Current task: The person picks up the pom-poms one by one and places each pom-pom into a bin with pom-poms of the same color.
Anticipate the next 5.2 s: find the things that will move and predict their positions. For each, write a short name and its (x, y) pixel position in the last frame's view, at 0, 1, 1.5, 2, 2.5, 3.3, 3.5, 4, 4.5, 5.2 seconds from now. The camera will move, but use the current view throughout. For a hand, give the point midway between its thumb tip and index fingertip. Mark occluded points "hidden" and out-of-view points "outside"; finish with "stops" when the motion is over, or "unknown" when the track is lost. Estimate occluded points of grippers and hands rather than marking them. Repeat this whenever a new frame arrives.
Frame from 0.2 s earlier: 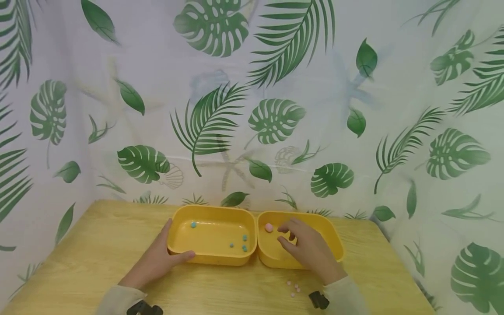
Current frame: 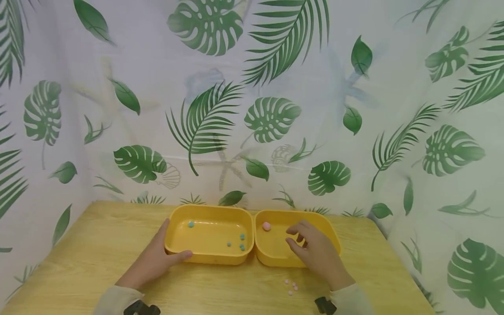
yellow plastic bin: hidden (210, 233) (194, 228) (177, 226) (172, 227) stops
yellow plastic bin: (297, 238) (297, 238) (297, 238) (297, 238) (297, 238) (276, 241) stops
small blue pom-pom: (243, 236) (243, 236) (228, 229) (214, 228) (210, 228) stops
right hand: (290, 232) (297, 233) (308, 228) (335, 229) (338, 232) (319, 233) (319, 233) (309, 271) (300, 279) (305, 277)

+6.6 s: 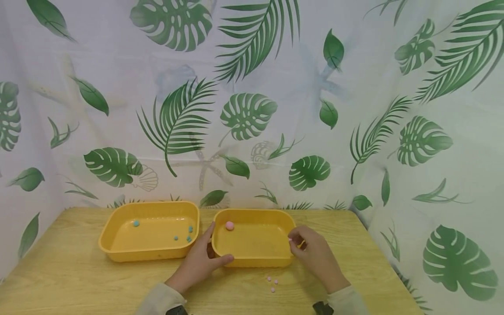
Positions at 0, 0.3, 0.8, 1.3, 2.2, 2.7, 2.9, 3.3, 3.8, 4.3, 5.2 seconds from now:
small pink pom-pom: (290, 240) (294, 237) (296, 233) (286, 224) (269, 229) (268, 233) (266, 245) stops
right hand: (295, 234) (299, 232) (300, 227) (292, 221) (277, 225) (277, 227) (277, 224) (277, 223) (286, 228) (289, 238) (289, 247)

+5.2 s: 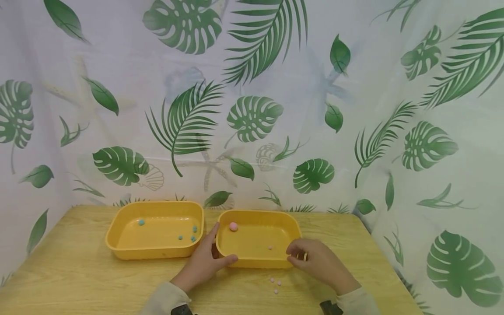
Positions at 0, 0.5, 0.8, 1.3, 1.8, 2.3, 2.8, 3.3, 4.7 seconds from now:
small pink pom-pom: (279, 283) (279, 283) (279, 283) (279, 283) (279, 283) (279, 283) (279, 284) (279, 285) (283, 258)
right hand: (292, 248) (293, 253) (293, 258) (289, 264) (287, 268) (285, 274) (284, 277) (284, 277) (288, 252)

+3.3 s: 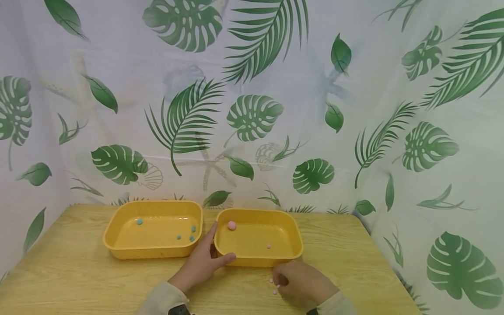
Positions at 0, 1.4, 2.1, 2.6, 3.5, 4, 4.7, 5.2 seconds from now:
small pink pom-pom: (278, 285) (282, 259) (288, 249) (288, 249) (290, 246) (291, 233) (279, 220) (273, 225)
right hand: (283, 277) (287, 252) (293, 243) (293, 242) (295, 239) (296, 229) (287, 217) (282, 222)

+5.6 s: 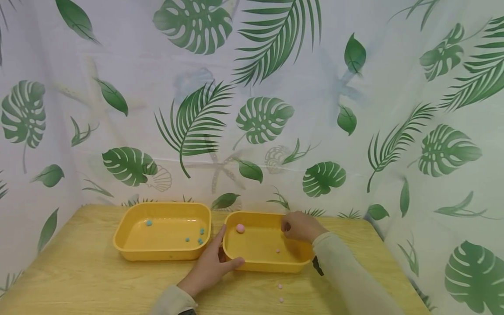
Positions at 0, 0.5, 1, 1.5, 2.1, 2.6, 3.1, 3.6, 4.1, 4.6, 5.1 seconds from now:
right hand: (291, 227) (291, 226) (296, 229) (300, 244) (295, 251) (296, 257) (295, 262) (291, 275) (289, 279) stops

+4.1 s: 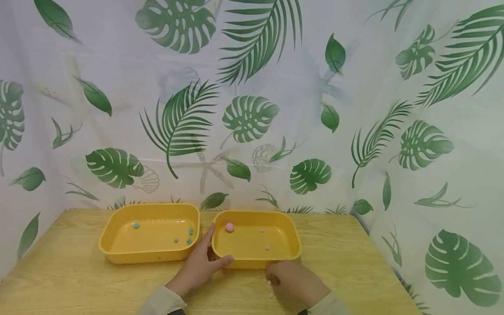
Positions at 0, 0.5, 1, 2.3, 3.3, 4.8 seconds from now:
small pink pom-pom: (269, 283) (268, 282) hidden (291, 240) (288, 241) (287, 225)
right hand: (278, 275) (276, 275) (277, 274) (295, 235) (292, 235) (293, 220)

